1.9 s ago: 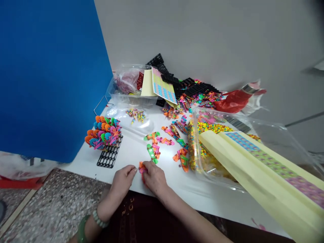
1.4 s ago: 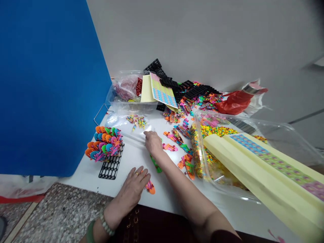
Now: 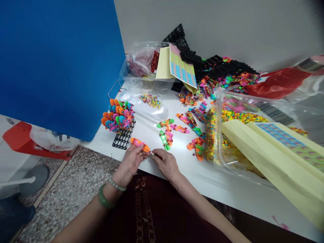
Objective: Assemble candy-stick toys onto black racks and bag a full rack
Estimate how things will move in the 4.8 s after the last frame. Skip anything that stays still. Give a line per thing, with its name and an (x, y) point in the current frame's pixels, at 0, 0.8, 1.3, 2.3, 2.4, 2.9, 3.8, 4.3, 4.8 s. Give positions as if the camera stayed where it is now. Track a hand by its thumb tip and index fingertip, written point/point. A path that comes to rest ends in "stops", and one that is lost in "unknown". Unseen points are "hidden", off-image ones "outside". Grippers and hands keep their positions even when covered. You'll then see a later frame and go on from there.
black rack with candy toys: (120, 122) (120, 122) (120, 122) (130, 134) (130, 134) (130, 134) (130, 134) (130, 134) (123, 131)
orange and pink toy skateboard: (140, 144) (139, 145) (133, 149) (134, 141) (134, 141) (133, 140) (135, 141) (134, 140) hidden
left hand: (146, 144)/(144, 145) (147, 146)/(144, 146) (139, 148)/(138, 151) (128, 153)/(125, 147) (128, 153)/(125, 147) (128, 154)/(125, 147) (127, 154)/(125, 148) (126, 155)/(125, 148) (114, 147)/(112, 143)
right hand: (154, 155)/(151, 155) (154, 155)/(151, 155) (147, 158)/(146, 159) (133, 145)/(133, 147) (132, 145)/(132, 145) (132, 146)/(131, 145) (133, 146)/(135, 149) (133, 146)/(134, 146) (139, 138)/(135, 136)

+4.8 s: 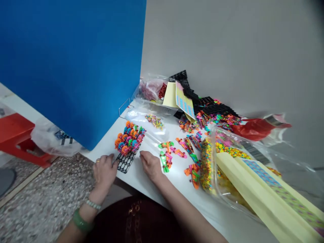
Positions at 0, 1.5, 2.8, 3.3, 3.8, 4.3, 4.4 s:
green toy skateboard: (164, 161) (155, 162) outside hidden hidden hidden hidden
small candy stick: hidden hidden outside outside outside (178, 168) (175, 165)
left hand: (115, 160)/(113, 155) (154, 160)/(151, 161) unknown
right hand: (143, 155)/(139, 152) (171, 163)/(170, 162) outside outside (234, 232)/(232, 226) (177, 170)/(173, 170) (177, 166)/(172, 164)

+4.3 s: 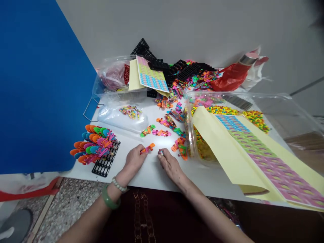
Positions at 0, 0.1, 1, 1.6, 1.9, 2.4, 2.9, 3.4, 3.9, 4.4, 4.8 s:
black rack with candy toys: (99, 148) (99, 148) (99, 148) (99, 148) (99, 148) (99, 148) (99, 148) (100, 150) (115, 151) stops
orange and pink toy skateboard: (147, 149) (146, 153) (131, 154) (133, 156) (133, 157) (133, 158) (132, 158) (135, 157) (131, 154) (129, 157) (125, 157)
small candy stick: (160, 153) (157, 151) (149, 158) (146, 162) (146, 161) (148, 163) hidden hidden hidden hidden hidden
left hand: (146, 152)/(145, 154) (146, 158)/(145, 158) (136, 153)/(137, 154) (139, 156)/(139, 156) (138, 156)/(139, 156) (141, 158)/(141, 159) (139, 158)/(138, 160) (97, 169)/(98, 165) (117, 171)/(114, 165) stops
right hand: (158, 156)/(157, 156) (158, 152)/(155, 151) (149, 160)/(148, 160) (145, 164)/(145, 165) (146, 163)/(146, 165) (147, 165)/(146, 166) (141, 166)/(141, 169) (129, 170)/(131, 170) (123, 161)/(126, 163) (121, 162)/(122, 164) (122, 162)/(121, 161)

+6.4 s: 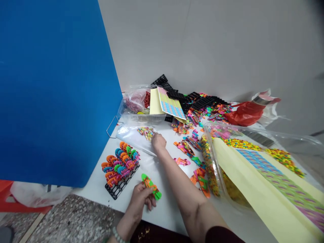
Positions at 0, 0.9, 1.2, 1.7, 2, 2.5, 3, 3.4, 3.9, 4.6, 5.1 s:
black rack with candy toys: (120, 169) (120, 169) (120, 169) (120, 169) (120, 169) (120, 169) (120, 169) (126, 165) (140, 172) (136, 171) (126, 168)
green and orange toy skateboard: (151, 186) (152, 182) (152, 183) (152, 183) (154, 180) (152, 181) (148, 187) (149, 173) (156, 175) hidden hidden
pink and orange toy skateboard: (182, 161) (182, 161) (182, 161) (182, 161) (182, 161) (182, 161) (182, 161) (182, 161) (182, 161) (180, 160) (159, 172)
small candy stick: hidden (166, 191) (166, 190) (167, 191) (166, 194) (164, 191) (160, 194) hidden hidden hidden hidden
left hand: (155, 185)/(153, 189) (158, 182)/(155, 182) (157, 182)/(154, 182) (157, 183)/(155, 182) (158, 183)/(157, 182) (158, 183)/(155, 183) (152, 196)/(151, 195) (120, 187)/(117, 182) (135, 198)/(129, 192) (148, 210)/(146, 204) (140, 190)/(140, 186)
right hand: (154, 136)/(154, 136) (168, 193)/(164, 194) (169, 192)/(165, 193) (169, 192)/(165, 192) (168, 194)/(164, 195) (164, 191)/(164, 196) (162, 196)/(162, 201) (143, 193)/(146, 193) (146, 187)/(146, 187) (171, 169)/(165, 164) (168, 173)/(161, 174)

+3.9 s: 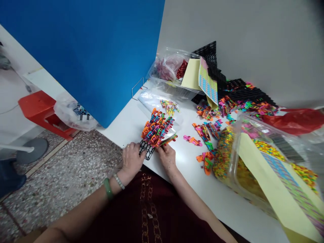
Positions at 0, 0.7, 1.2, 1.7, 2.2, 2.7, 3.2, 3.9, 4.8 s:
black rack with candy toys: (155, 132) (153, 130) (146, 123) (146, 121) (146, 121) (146, 121) (146, 121) (146, 121) (156, 125)
pink and orange toy skateboard: (193, 140) (193, 138) (169, 141) (154, 143) (153, 143) (160, 145) (163, 148) (162, 146) (183, 145)
small candy stick: hidden hidden hidden hidden (181, 115) (169, 158) (171, 159) (168, 157) hidden
left hand: (144, 150)/(139, 145) (153, 161)/(152, 157) (151, 145)/(152, 143) (158, 142)/(153, 143) (159, 143)/(156, 144) (165, 146)/(162, 147) (167, 147)/(164, 149) (169, 149)/(164, 149) (145, 144)/(142, 142)
right hand: (156, 145)/(155, 146) (183, 140)/(178, 135) (179, 142)/(172, 141) (179, 117)/(176, 112) (181, 116)/(179, 115) (171, 161)/(167, 160) (173, 160)/(169, 159) (169, 157)/(167, 158) (173, 157)/(172, 158)

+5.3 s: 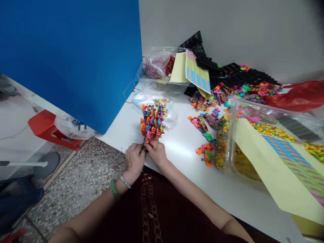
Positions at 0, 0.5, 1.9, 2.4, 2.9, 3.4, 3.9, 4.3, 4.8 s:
black rack with candy toys: (152, 125) (153, 124) (139, 120) stops
pink and orange toy skateboard: (149, 136) (145, 137) (125, 120) stops
orange and pink toy skateboard: (194, 122) (194, 122) (184, 125) (157, 145) (154, 146) (151, 141) (154, 143) (155, 144) (150, 146)
small candy stick: hidden hidden hidden hidden hidden (166, 142) (164, 154) (164, 154) (161, 154)
left hand: (143, 149)/(144, 145) (142, 149)/(144, 147) (146, 143)/(150, 143) (157, 132)/(165, 138) (157, 146)/(156, 141) (154, 140)/(153, 141) (159, 143)/(158, 144) (162, 144)/(159, 146) (158, 145)/(156, 149)
right hand: (146, 143)/(145, 146) (144, 143)/(144, 144) (191, 128)/(188, 126) (164, 141)/(158, 138) (167, 110)/(168, 109) (167, 143)/(165, 142) (166, 154)/(163, 154) (166, 155)/(163, 155) (163, 157)/(161, 160)

